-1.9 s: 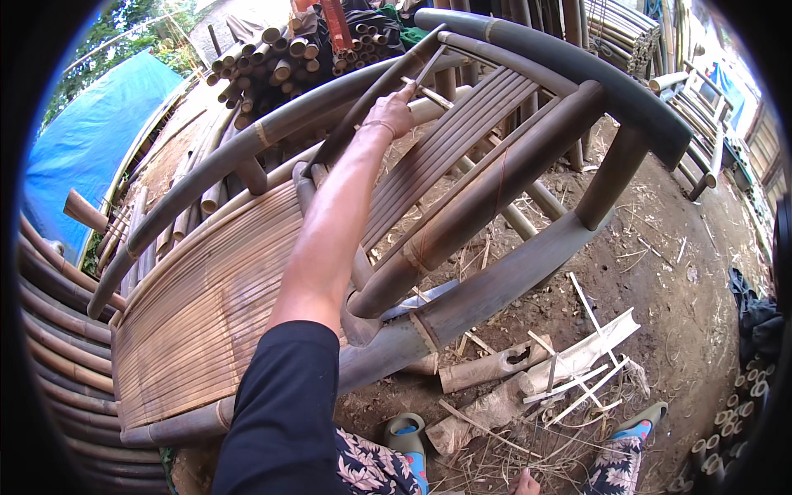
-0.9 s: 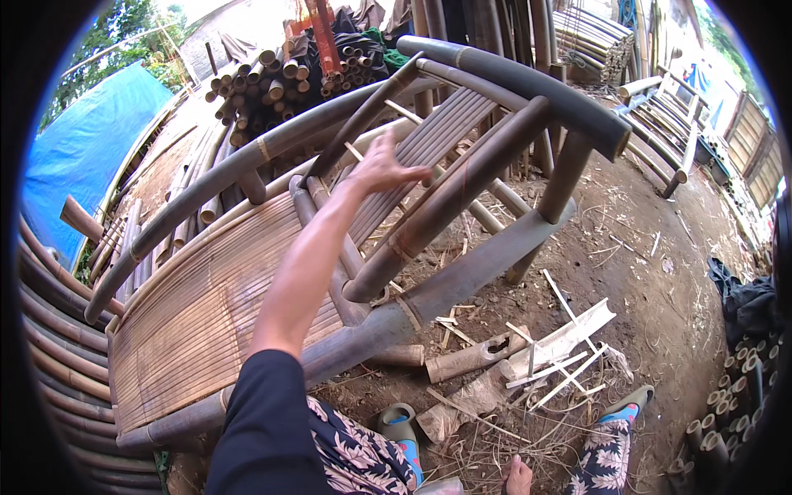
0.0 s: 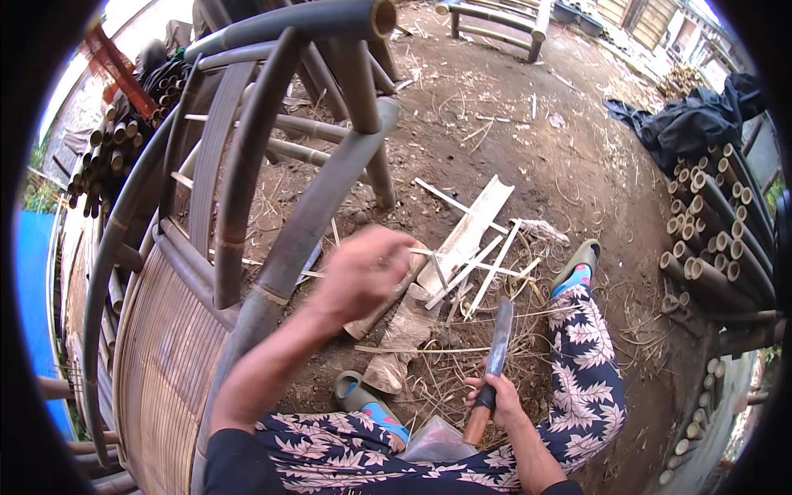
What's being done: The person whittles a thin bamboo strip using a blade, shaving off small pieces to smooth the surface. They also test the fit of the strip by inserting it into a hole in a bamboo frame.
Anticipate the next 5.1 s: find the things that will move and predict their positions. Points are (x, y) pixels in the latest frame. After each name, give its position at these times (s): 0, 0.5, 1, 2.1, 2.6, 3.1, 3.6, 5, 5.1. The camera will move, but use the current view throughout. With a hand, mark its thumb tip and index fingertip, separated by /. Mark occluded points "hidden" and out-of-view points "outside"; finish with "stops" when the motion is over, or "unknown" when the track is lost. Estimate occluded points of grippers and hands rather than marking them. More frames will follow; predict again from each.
machete with wooden handle: (494, 365) (495, 357) (533, 331) (476, 397) (442, 422) (445, 418) (467, 394) (494, 399) (504, 396)
split bamboo section: (468, 235) (474, 224) (477, 302) (407, 369) (423, 394) (427, 390) (447, 436) (436, 301) (431, 307)
left hand: (395, 248)/(402, 242) (444, 284)/(439, 277) (437, 363)/(437, 369) (415, 387)/(392, 354) (438, 420)/(407, 383) (442, 415)/(409, 380) (475, 416)/(413, 330) (456, 254)/(456, 228) (438, 277)/(437, 250)
right hand: (487, 376)/(485, 365) (486, 371)/(486, 358) (529, 340)/(525, 317) (467, 463)/(482, 415) (444, 475)/(450, 442) (448, 470)/(452, 439) (462, 446)/(464, 419) (486, 408)/(484, 407) (497, 401)/(494, 396)

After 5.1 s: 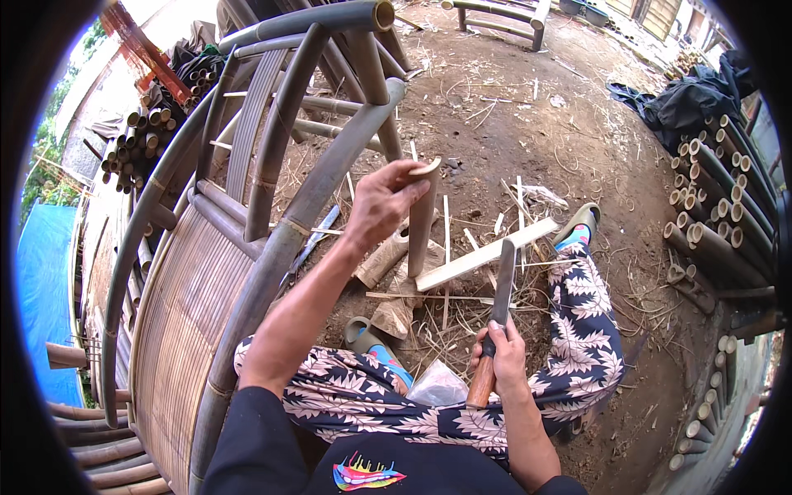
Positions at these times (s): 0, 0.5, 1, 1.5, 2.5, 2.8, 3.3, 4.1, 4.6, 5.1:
machete with wooden handle: (497, 322) (440, 288) (450, 280) (480, 262) (504, 343) (528, 322) (529, 272) (483, 268) (430, 286) (421, 300)
split bamboo section: (422, 217) (403, 262) (424, 256) (432, 240) (387, 190) (419, 188) stops
thin bamboo strip: hidden hidden hidden hidden (479, 209) (490, 200) (492, 207) (385, 238) (391, 262) (386, 268)
left hand: (426, 190)/(426, 172) (417, 263)/(416, 248) (409, 235)/(405, 201) (503, 223)/(460, 219) (412, 107)/(408, 102) (469, 243)/(460, 236) (457, 276)/(457, 273) (393, 231)/(399, 200) (399, 269)/(388, 248) (403, 277)/(399, 254)
right hand: (490, 325)/(487, 322) (448, 340)/(452, 314) (459, 329)/(456, 307) (484, 284)/(486, 279) (506, 368)/(496, 367) (522, 337)/(515, 333) (519, 274)/(520, 265) (462, 308)/(465, 297) (442, 348)/(447, 314) (434, 355)/(440, 317)

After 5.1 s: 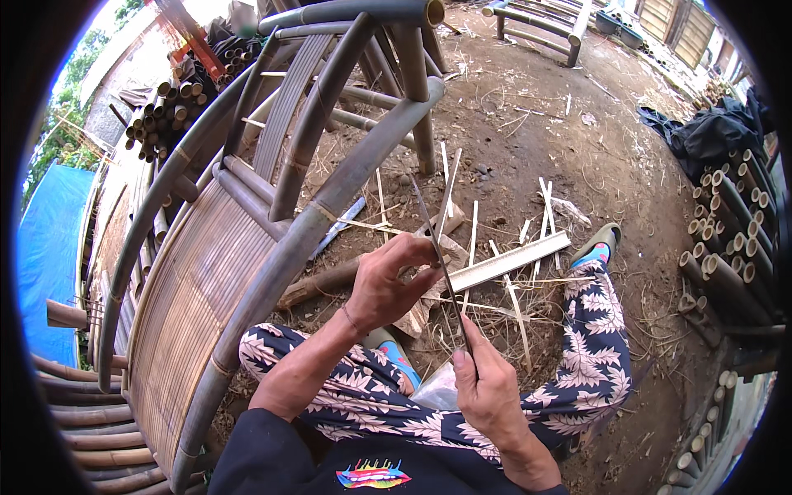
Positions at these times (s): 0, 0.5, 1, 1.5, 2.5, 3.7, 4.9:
machete with wooden handle: (453, 297) (453, 291) (468, 272) (464, 325) (452, 319) (568, 264) (481, 278)
thin bamboo strip: (424, 260) (433, 241) (445, 240) (462, 169) (466, 250) (497, 311) (461, 276)
left hand: (436, 272)/(435, 249) (483, 189)/(468, 191) (479, 195)/(468, 193) (449, 133)/(443, 130) (438, 327)/(441, 330) (427, 393)/(442, 376) (432, 336)/(440, 328)
right hand: (459, 353)/(469, 316) (461, 314)/(461, 297) (470, 296)/(469, 298) (467, 339)/(469, 349) (461, 333)/(487, 329) (574, 247)/(569, 272) (485, 299)/(508, 304)

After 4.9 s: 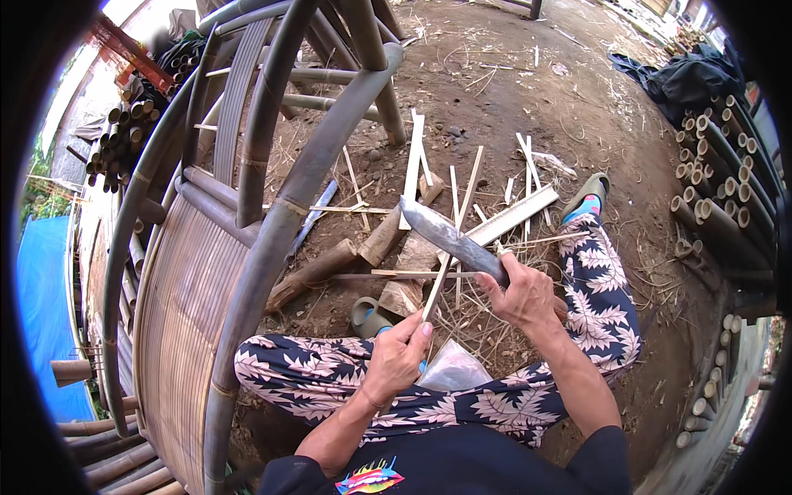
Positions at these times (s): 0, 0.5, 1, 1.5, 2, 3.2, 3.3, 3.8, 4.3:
machete with wooden handle: (470, 251) (448, 280) (567, 220) (486, 233) (509, 297) (467, 283) (471, 290) (453, 268) (472, 235)
thin bamboo strip: (448, 254) (452, 242) (496, 256) (466, 241) (410, 224) (424, 205) (424, 203) (423, 194) (449, 201)
left hand: (427, 323)/(434, 313) (433, 288)/(442, 267) (446, 330)/(458, 308) (468, 232)/(473, 192) (415, 223)/(412, 200) (450, 215)/(432, 179) (533, 134)/(508, 100) (447, 125)/(406, 142) (466, 158)/(446, 206)
right hand: (478, 274)/(503, 274) (468, 298)/(492, 289) (564, 206)/(534, 209) (459, 267)/(458, 247) (511, 331)/(497, 320) (477, 334)/(472, 318) (474, 325)/(469, 310) (459, 298)/(461, 293) (482, 264)/(485, 267)

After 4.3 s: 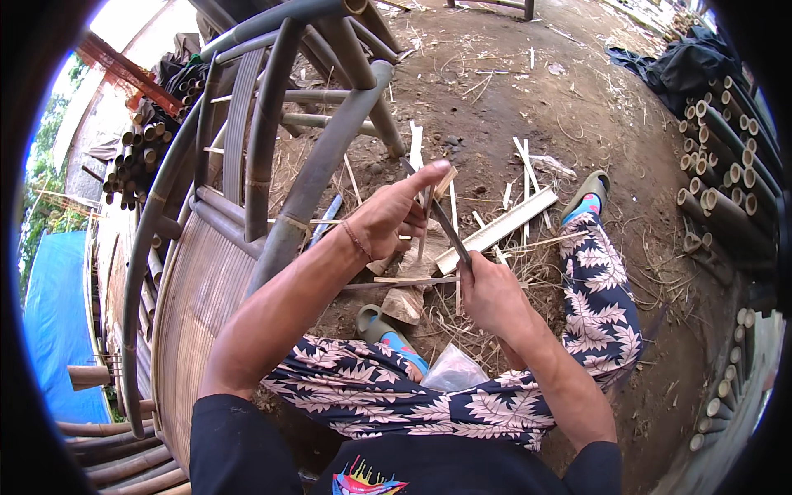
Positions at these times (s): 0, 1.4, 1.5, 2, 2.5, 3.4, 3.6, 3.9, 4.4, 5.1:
machete with wooden handle: (454, 241) (434, 286) (405, 288) (434, 278) (441, 282) (416, 307) (480, 240) (534, 229) (489, 221) (507, 234)
thin bamboo strip: (427, 210) (386, 255) (387, 250) (381, 248) (382, 249) (430, 260) (438, 295) (418, 305) (439, 296) (419, 341)
left hand: (437, 169)/(428, 215) (330, 263)/(358, 298) (327, 265)/(360, 297) (317, 257)/(360, 289) (306, 252)/(353, 292) (404, 338)/(408, 327) (397, 376)/(403, 360) (378, 385)/(390, 377) (401, 374)/(414, 358) (418, 342)/(436, 334)
right hand: (464, 268)/(469, 271) (441, 300)/(449, 306) (432, 302)/(440, 306) (444, 292)/(447, 296) (449, 295)/(453, 301) (430, 320)/(457, 305) (479, 262)/(505, 266) (517, 241)/(533, 255) (504, 238)/(526, 252) (482, 241)/(481, 256)

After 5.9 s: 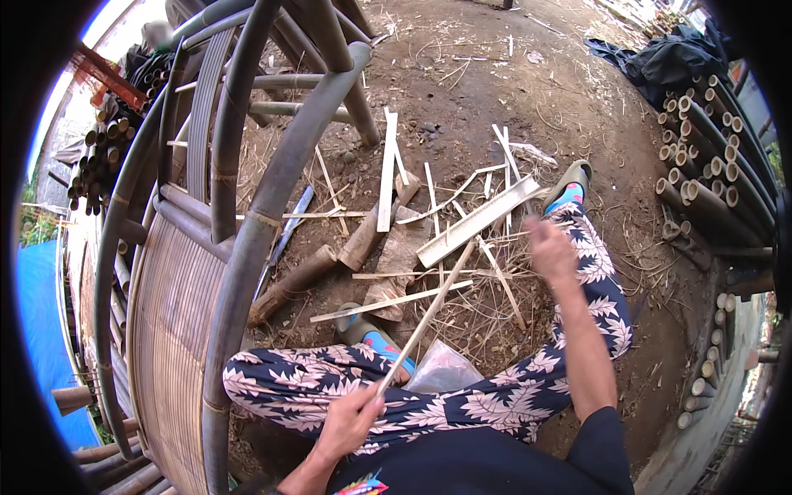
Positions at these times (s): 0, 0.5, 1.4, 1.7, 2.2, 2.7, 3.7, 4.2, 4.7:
machete with wooden handle: (535, 213) (472, 222) (495, 276) (500, 269) (496, 262) (496, 263) (498, 264) (534, 271) (500, 283)
thin bamboo strip: (427, 316) (419, 316) (161, 110) (182, 114) (178, 112) (189, 126) hidden hidden hidden
left hand: (380, 397)/(387, 384) (398, 364)/(413, 348) (164, 127)/(173, 125) (180, 140)/(179, 143) (179, 102)/(180, 81) (195, 88)/(193, 81) (206, 81)/(177, 82) (358, 321)/(351, 316) (375, 329)/(368, 322)
right hand: (523, 224)/(535, 243) (477, 245)/(504, 250) (495, 283)/(497, 302) (494, 290)/(495, 290) (492, 281)/(495, 281) (489, 277)/(492, 279) (493, 270)/(490, 281) (522, 264)/(519, 274) (493, 267)/(491, 277)

